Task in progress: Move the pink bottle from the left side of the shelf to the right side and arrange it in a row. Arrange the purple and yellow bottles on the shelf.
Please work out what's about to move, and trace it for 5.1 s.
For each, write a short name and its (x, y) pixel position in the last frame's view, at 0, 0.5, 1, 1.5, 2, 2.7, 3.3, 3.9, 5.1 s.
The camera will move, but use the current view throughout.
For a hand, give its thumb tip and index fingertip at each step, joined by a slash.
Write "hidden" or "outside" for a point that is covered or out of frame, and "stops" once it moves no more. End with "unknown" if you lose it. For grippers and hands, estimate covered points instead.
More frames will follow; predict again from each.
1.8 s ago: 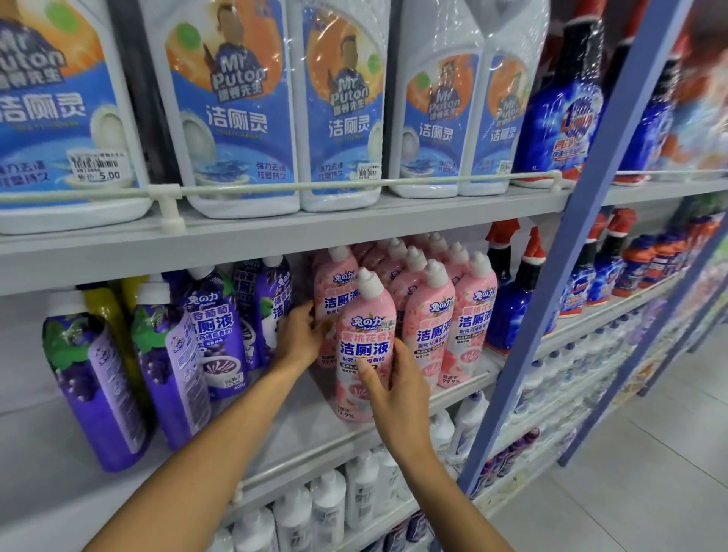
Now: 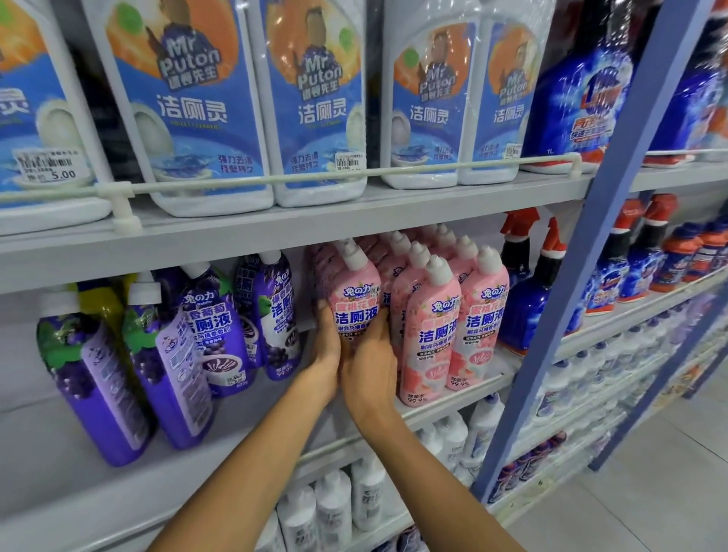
pink cleaner bottle: (356, 307) (359, 309) (361, 310) (349, 325) stops
purple grape cleaner bottle: (94, 378) (94, 378) (94, 378) (94, 378) (94, 378) (137, 380) (128, 374) (54, 394) (54, 394)
purple grape cleaner bottle: (168, 366) (168, 366) (168, 366) (168, 366) (168, 366) (205, 364) (206, 355) (91, 384) (91, 384)
yellow bottle with blue cap: hidden hidden hidden (60, 336) (60, 336) (60, 336) (60, 336) (60, 336) (3, 385)
yellow bottle with blue cap: hidden hidden hidden (19, 362) (19, 362) (19, 362) (19, 362) (19, 362) (76, 374)
left hand: (330, 299)/(360, 304) (337, 285)/(358, 304) (327, 302)/(355, 318) (60, 390)/(134, 367) outside/(31, 384) (154, 362)/(147, 352) (157, 334)/(181, 333) outside (4, 362)/outside
right hand: (352, 328)/(373, 305) (363, 329)/(381, 303) (374, 318)/(361, 312) (328, 377)/(318, 359) (126, 346)/(179, 325) (186, 362)/(200, 336) (198, 337)/(215, 313) (70, 302)/(122, 276) (81, 365)/(117, 357)

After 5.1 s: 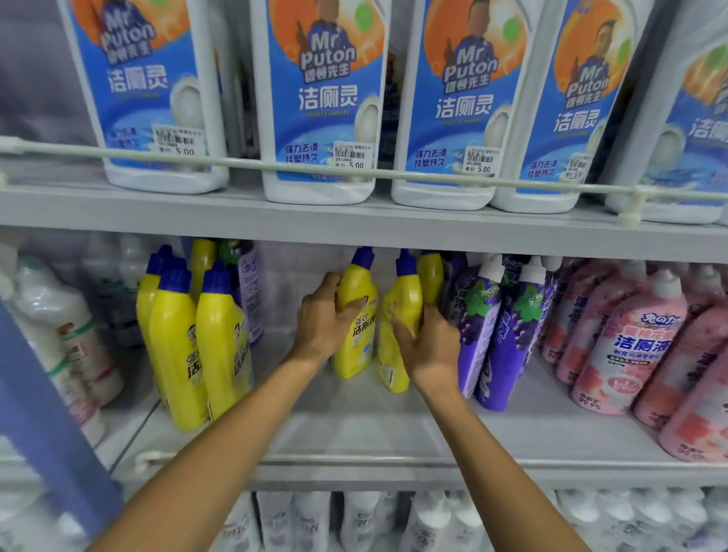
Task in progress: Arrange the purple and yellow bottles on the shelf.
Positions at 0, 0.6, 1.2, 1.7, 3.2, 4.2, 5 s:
purple grape cleaner bottle: (245, 290) (245, 290) (245, 290) hidden (294, 306) (288, 336) (298, 345)
yellow bottle with blue cap: (356, 315) (306, 309) (290, 287) (285, 301) stops
yellow bottle with blue cap: (402, 322) (338, 323) (315, 290) (314, 292) (337, 287) stops
yellow bottle with blue cap: (431, 281) (431, 281) (431, 281) (431, 281) (413, 308) (360, 308) (332, 300)
left hand: (366, 299)/(347, 291) (314, 335)/(296, 317) (297, 299)/(285, 283) (262, 232)/(221, 224) (309, 284)/(289, 297) (306, 333)/(280, 331) (316, 354)/(295, 336)
right hand: (397, 316)/(415, 318) (329, 323)/(337, 340) (310, 291)/(312, 297) (307, 292)/(312, 300) (420, 238)/(419, 240) (351, 300)/(366, 302) (337, 290)/(341, 307)

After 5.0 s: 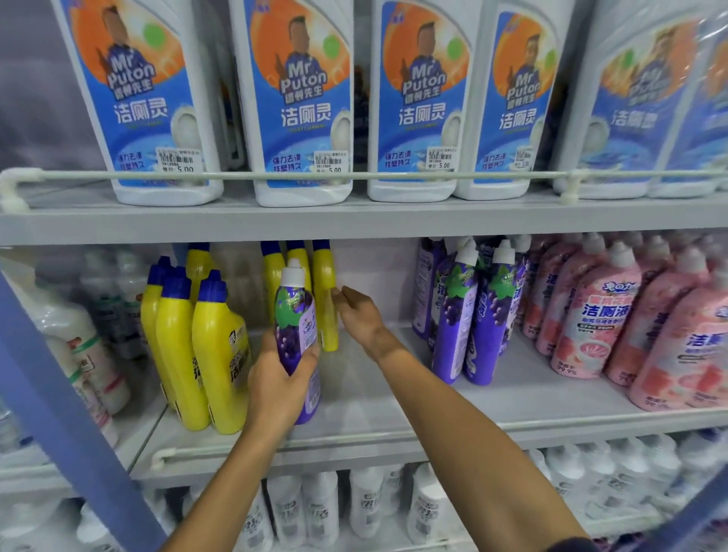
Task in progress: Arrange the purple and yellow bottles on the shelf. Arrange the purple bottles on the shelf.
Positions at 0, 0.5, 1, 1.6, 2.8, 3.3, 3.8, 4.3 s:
purple grape cleaner bottle: (456, 313) (456, 313) (456, 313) (464, 307) (381, 323) (373, 321) (384, 315) (384, 315)
purple grape cleaner bottle: (491, 315) (491, 315) (507, 312) (507, 309) (423, 307) (410, 307) (435, 297) (435, 297)
purple grape cleaner bottle: (297, 339) (368, 319) (393, 308) (388, 274) stops
yellow bottle with blue cap: (325, 296) (351, 282) (351, 282) (351, 282) (351, 282) hidden hidden hidden
left hand: (315, 345)/(294, 331) (375, 326)/(357, 310) (394, 313)/(373, 309) (478, 318)/(447, 280) (388, 330)/(344, 298) (379, 327)/(342, 292) (328, 311)/(321, 303) (460, 286)/(448, 261)
right hand: (329, 286)/(335, 302) (443, 305)/(419, 305) (496, 302)/(501, 282) (481, 317)/(497, 291) (393, 321)/(397, 297) (378, 324)/(382, 301) (446, 310)/(425, 305) (561, 273)/(531, 269)

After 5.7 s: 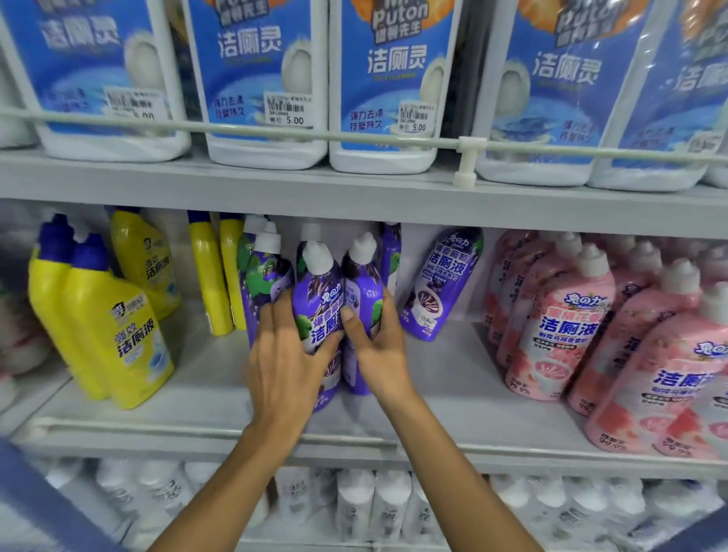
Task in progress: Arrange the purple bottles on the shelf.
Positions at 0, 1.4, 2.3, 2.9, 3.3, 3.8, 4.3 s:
purple grape cleaner bottle: (318, 324) (279, 316) (269, 318) stops
purple grape cleaner bottle: (362, 313) (321, 298) stops
purple grape cleaner bottle: (389, 262) (389, 262) (389, 262) (389, 280) (385, 276) (379, 272) (374, 271)
purple grape cleaner bottle: (440, 285) (440, 285) (440, 285) (448, 285) (445, 282) (425, 277) (422, 276)
left hand: (338, 329)/(289, 288) (262, 320)/(268, 310) (401, 255)/(380, 246) (388, 288)/(375, 282) (386, 293)/(372, 297) (387, 285)/(369, 284) (383, 304)/(361, 289)
right hand: (351, 308)/(365, 285) (342, 300)/(347, 282) (466, 263)/(460, 272) (442, 296)/(458, 277) (430, 292)/(448, 284) (418, 283)/(436, 272) (418, 281)/(432, 270)

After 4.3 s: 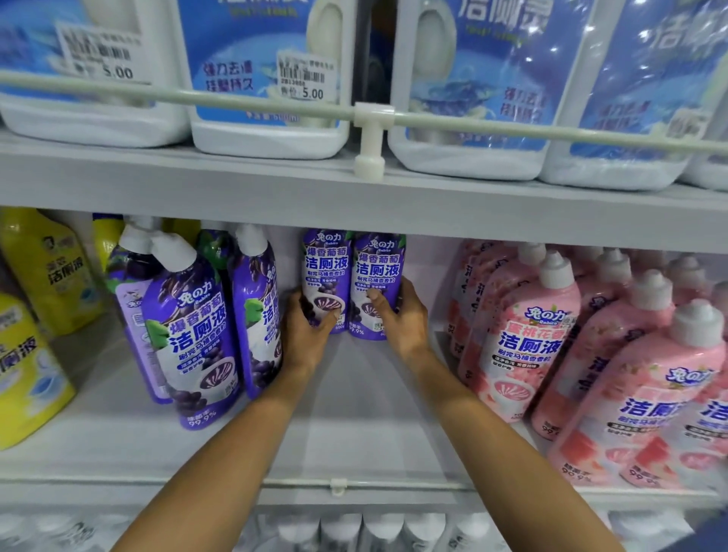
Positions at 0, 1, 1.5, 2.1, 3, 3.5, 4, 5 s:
purple grape cleaner bottle: (191, 333) (191, 333) (191, 333) (191, 333) (191, 333) (187, 340) (286, 322) (307, 295)
purple grape cleaner bottle: (257, 312) (257, 312) (257, 312) (257, 312) (257, 312) (246, 323) (350, 327) (363, 302)
purple grape cleaner bottle: (325, 277) (318, 276) (310, 280) (282, 277) (282, 277) (282, 277) (282, 277) hidden
purple grape cleaner bottle: (375, 283) (367, 280) (359, 284) (328, 291) (328, 291) (328, 291) (328, 291) hidden
left hand: (335, 314)/(312, 297) (329, 316)/(301, 294) (328, 318)/(301, 296) (293, 300)/(296, 294) (126, 316)/(137, 318) (197, 340)/(166, 312) (291, 328)/(270, 303) (321, 312)/(306, 292)
right hand: (372, 289)/(390, 276) (368, 291)/(382, 284) (367, 297)/(381, 290) (394, 304)/(378, 300) (296, 273)/(288, 273) (196, 294)/(249, 267) (317, 316)/(368, 293) (349, 295)/(385, 276)

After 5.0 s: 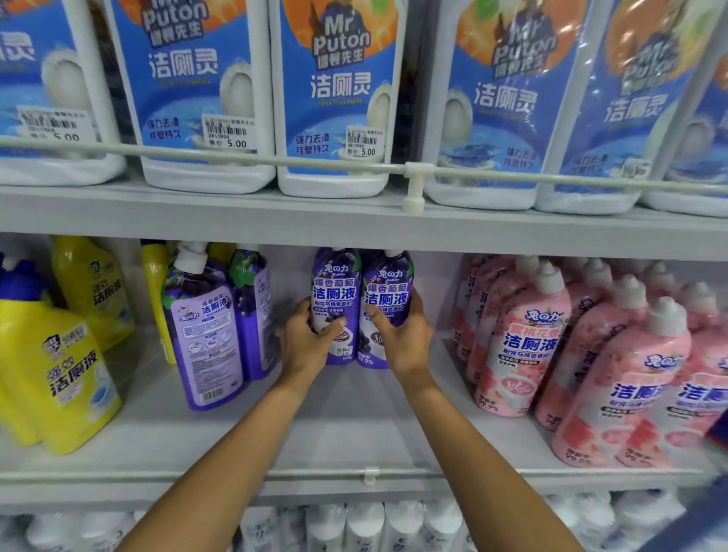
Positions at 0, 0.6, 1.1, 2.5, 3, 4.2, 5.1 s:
purple grape cleaner bottle: (202, 330) (202, 330) (202, 330) (202, 350) (272, 336) (335, 324) (327, 316)
purple grape cleaner bottle: (254, 312) (254, 312) (254, 312) (262, 343) (341, 363) (393, 339) (382, 323)
purple grape cleaner bottle: (337, 305) (336, 306) (320, 307) stops
left hand: (343, 321)/(328, 304) (343, 316)/(326, 305) (302, 342)/(286, 326) (221, 337)/(192, 330) (304, 321)/(283, 324) (356, 350)/(318, 333) (348, 339)/(310, 323)
right hand: (369, 305)/(399, 288) (376, 326)/(393, 307) (416, 333)/(395, 335) (277, 300)/(291, 298) (347, 326)/(353, 298) (391, 335)/(408, 322) (378, 330)/(399, 302)

